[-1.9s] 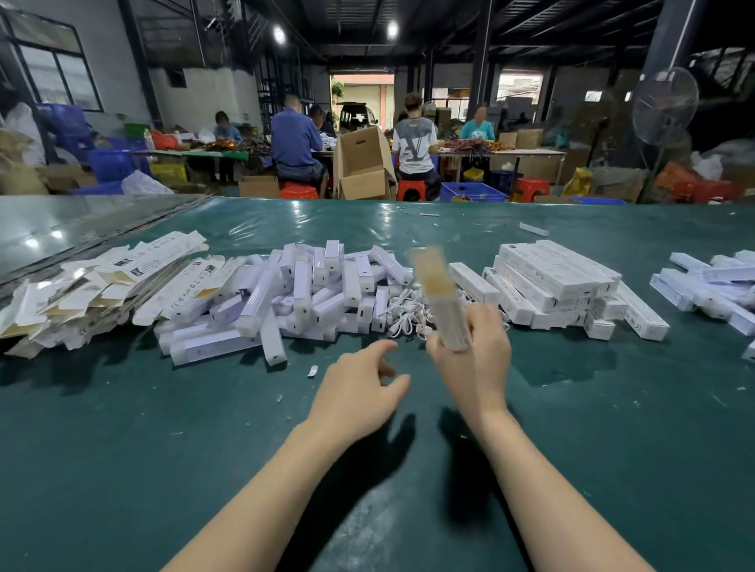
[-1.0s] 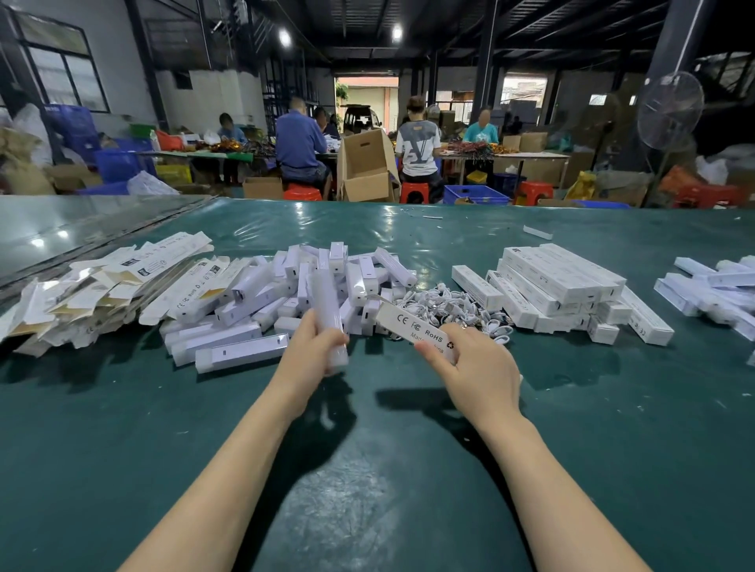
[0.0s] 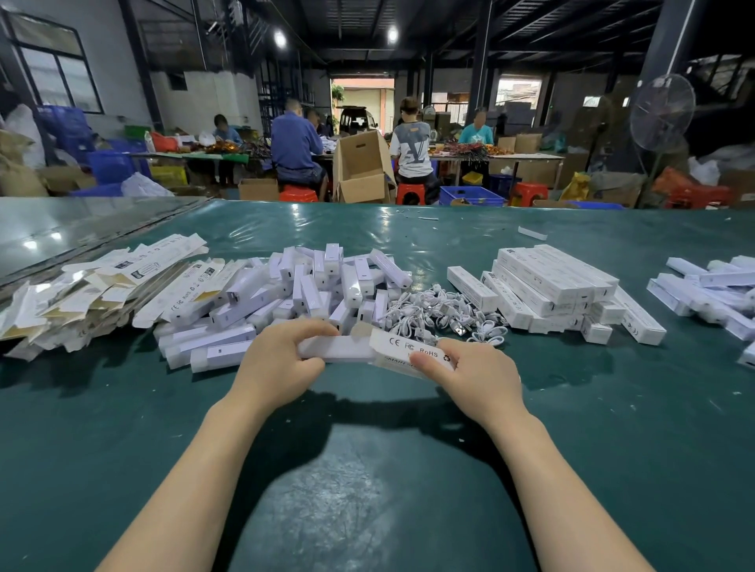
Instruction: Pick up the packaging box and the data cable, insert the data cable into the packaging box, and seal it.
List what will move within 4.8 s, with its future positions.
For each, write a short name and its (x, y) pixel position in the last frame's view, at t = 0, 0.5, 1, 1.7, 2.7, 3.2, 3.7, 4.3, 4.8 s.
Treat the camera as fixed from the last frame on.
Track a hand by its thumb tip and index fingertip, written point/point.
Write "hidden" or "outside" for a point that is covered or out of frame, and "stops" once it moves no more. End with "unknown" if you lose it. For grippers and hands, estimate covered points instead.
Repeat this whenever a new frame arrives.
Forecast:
white printed packaging box: (436, 362) (434, 360) (437, 360) (434, 354) (429, 365) (428, 364) (442, 350) (466, 321) (441, 348)
white bar lamp: (336, 348) (345, 326) (345, 318) (299, 313) (319, 334) (322, 332) hidden hidden hidden
coiled white data cable: hidden hidden hidden hidden hidden hidden hidden (411, 321) (340, 313)
left hand: (312, 360)/(343, 340) (339, 316)/(322, 300) (327, 303)/(303, 284) (278, 272)/(254, 282) (299, 295)/(293, 318) (304, 281)/(299, 312) (405, 345)/(405, 330) (437, 344)/(439, 330) (328, 300)/(330, 297)
right hand: (411, 353)/(450, 375) (414, 349)/(447, 375) (412, 340)/(456, 371) (416, 350)/(454, 373) (407, 355)/(448, 377) (398, 352)/(443, 378) (418, 348)/(459, 371) (451, 316)/(486, 353) (419, 338)/(465, 363)

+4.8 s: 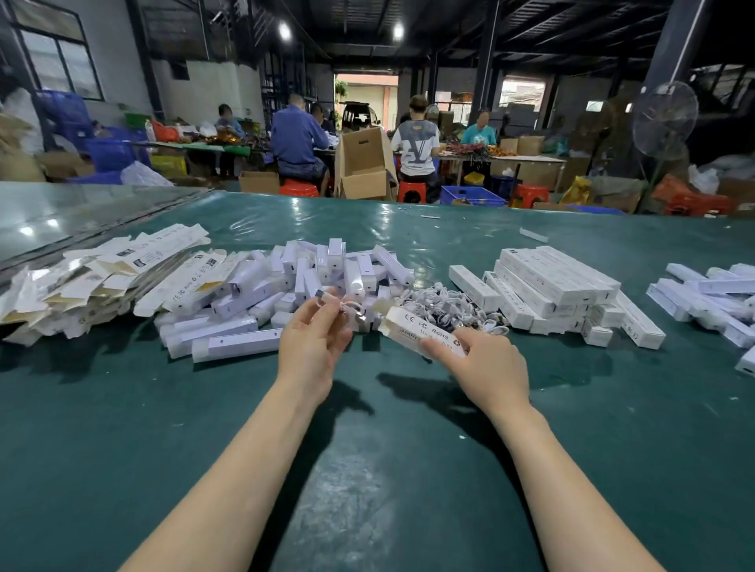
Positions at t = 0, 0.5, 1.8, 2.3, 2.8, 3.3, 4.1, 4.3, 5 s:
white printed packaging box: (444, 346) (442, 345) (429, 356) (430, 359) (426, 356) (436, 351) (427, 359) (426, 362) (427, 352)
coiled white data cable: (344, 308) (358, 311) (366, 331) hidden hidden hidden hidden hidden hidden
left hand: (333, 294)/(335, 292) (351, 296)/(334, 296) (353, 328)/(364, 314) (365, 335)/(380, 324) (372, 328)/(390, 333) (389, 330)/(387, 317) (356, 341)/(363, 340) (358, 344)/(363, 339) (356, 321)/(361, 321)
right hand: (422, 335)/(467, 361) (425, 329)/(469, 358) (408, 344)/(452, 369) (406, 346)/(460, 370) (407, 343)/(456, 370) (434, 331)/(463, 371) (418, 368)/(438, 367) (416, 370)/(438, 368) (416, 361)/(436, 358)

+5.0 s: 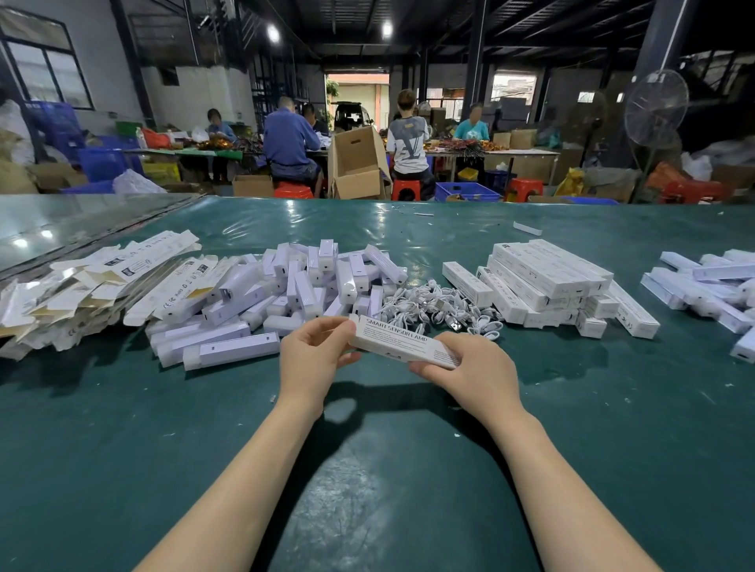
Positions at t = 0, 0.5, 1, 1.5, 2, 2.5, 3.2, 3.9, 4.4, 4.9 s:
white printed packaging box: (420, 350) (426, 335) (425, 339) (354, 331) (402, 299) (551, 247) stops
white printed packaging box: (162, 292) (162, 292) (162, 292) (162, 292) (162, 292) (162, 292) (162, 292) (163, 289) (502, 332) (468, 336)
left hand: (348, 322)/(353, 322) (371, 312)/(377, 291) (378, 326)/(374, 297) (310, 315)/(289, 300) (318, 313)/(291, 302) (333, 317)/(316, 307) (267, 297)/(252, 273) (228, 292)/(205, 291) (424, 415)/(446, 385) (438, 411)/(430, 368)
right hand: (410, 360)/(430, 356) (416, 345)/(433, 338) (413, 347)/(425, 337) (409, 347)/(417, 328) (442, 325)/(446, 311) (579, 297)/(597, 268) (421, 362)/(412, 370) (422, 362)/(413, 370) (468, 310)/(459, 316) (427, 320)/(433, 342)

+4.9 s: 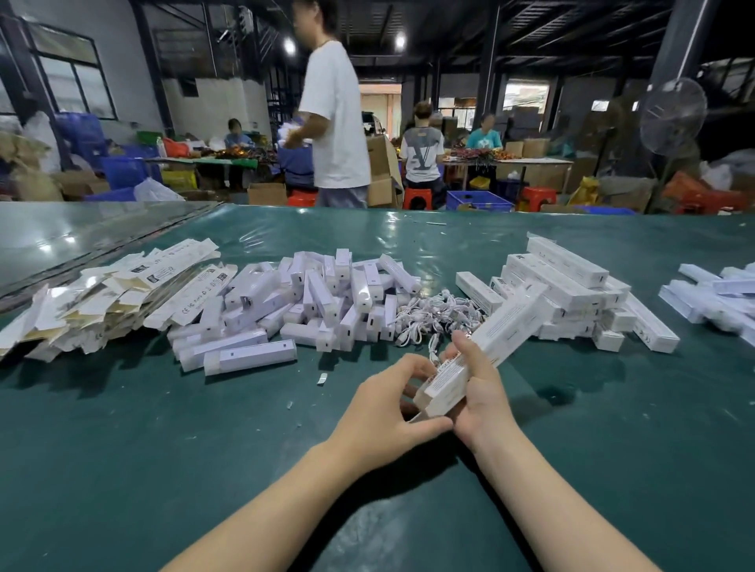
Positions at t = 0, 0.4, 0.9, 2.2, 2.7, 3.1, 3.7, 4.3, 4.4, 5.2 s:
white printed packaging box: (484, 348) (480, 341) (481, 347) (475, 352) (480, 353) (503, 356) (500, 351) (450, 326) (422, 370) (432, 373)
white bar lamp: (250, 357) (250, 357) (250, 357) (250, 357) (250, 357) (250, 357) (250, 357) (250, 357) (249, 356) (340, 364)
left hand: (452, 422)/(445, 380) (401, 379)/(405, 349) (400, 382)/(405, 353) (386, 353)/(382, 351) (392, 350)/(390, 348) (444, 384)/(430, 326) (448, 414)/(423, 328) (312, 359)/(308, 311) (282, 362)/(275, 325) (347, 368)/(356, 345)
right hand: (442, 331)/(447, 353) (431, 326)/(432, 338) (433, 331)/(426, 354) (437, 332)/(403, 352) (448, 330)/(411, 345) (472, 322)/(440, 341) (464, 325)/(432, 338) (444, 345)/(463, 337) (416, 370)/(434, 360) (423, 367)/(436, 362)

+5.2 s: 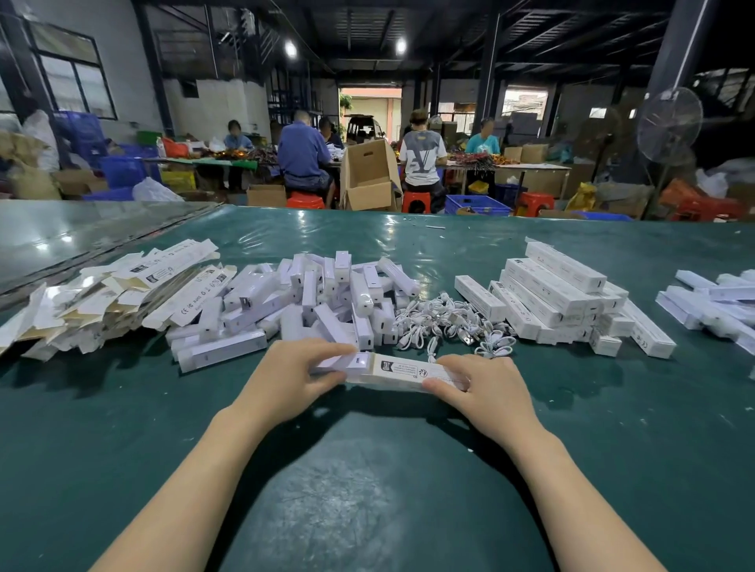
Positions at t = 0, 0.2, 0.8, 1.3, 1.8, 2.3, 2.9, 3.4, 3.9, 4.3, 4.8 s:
white printed packaging box: (431, 375) (432, 375) (435, 369) (470, 344) (457, 353) (436, 373) (429, 379) (434, 370) stops
coiled white data cable: (432, 349) (432, 349) (432, 349) (432, 349) (411, 387) (360, 357) (352, 360) (364, 346) (370, 350) stops
left hand: (345, 370)/(355, 347) (351, 369)/(367, 350) (379, 351)/(371, 323) (405, 365)/(428, 339) (424, 381)/(418, 373) (343, 322)/(349, 346) (338, 324)/(351, 333) (358, 338)/(366, 332) (363, 340)/(377, 340) (360, 353)/(376, 354) (362, 348)/(379, 345)
right hand: (422, 370)/(434, 365) (419, 369)/(437, 370) (422, 367)/(429, 359) (468, 338)/(484, 349) (454, 343)/(470, 354) (428, 367)/(439, 368) (417, 376)/(426, 373) (421, 365)/(432, 368) (421, 367)/(435, 369) stops

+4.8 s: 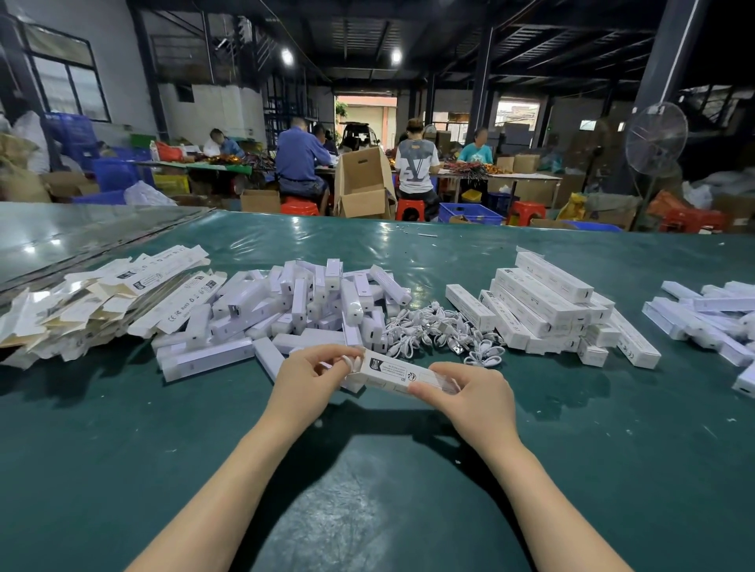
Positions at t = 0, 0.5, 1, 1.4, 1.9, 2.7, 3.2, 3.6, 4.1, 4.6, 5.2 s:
coiled white data cable: (353, 363) (348, 373) (349, 367) (349, 360) (358, 350) (350, 360) (333, 365) (344, 366) (345, 364) (339, 364) (343, 351)
left hand: (350, 358)/(367, 355) (339, 378)/(347, 374) (345, 360)/(354, 378) (357, 351)/(352, 361) (362, 351)/(359, 353) (349, 356)/(348, 358) (320, 340)/(318, 337) (342, 346)/(346, 341) (346, 343)/(357, 344) (341, 348)/(341, 344) (330, 331)/(343, 328)
right hand: (407, 382)/(420, 379) (400, 388)/(412, 372) (402, 390)/(410, 381) (403, 387)/(415, 380) (410, 379)/(419, 369) (400, 383)/(428, 392) (400, 385)/(403, 366) (402, 383)/(401, 363) (402, 385)/(403, 366) (407, 385)/(413, 373) (406, 386)/(407, 362)

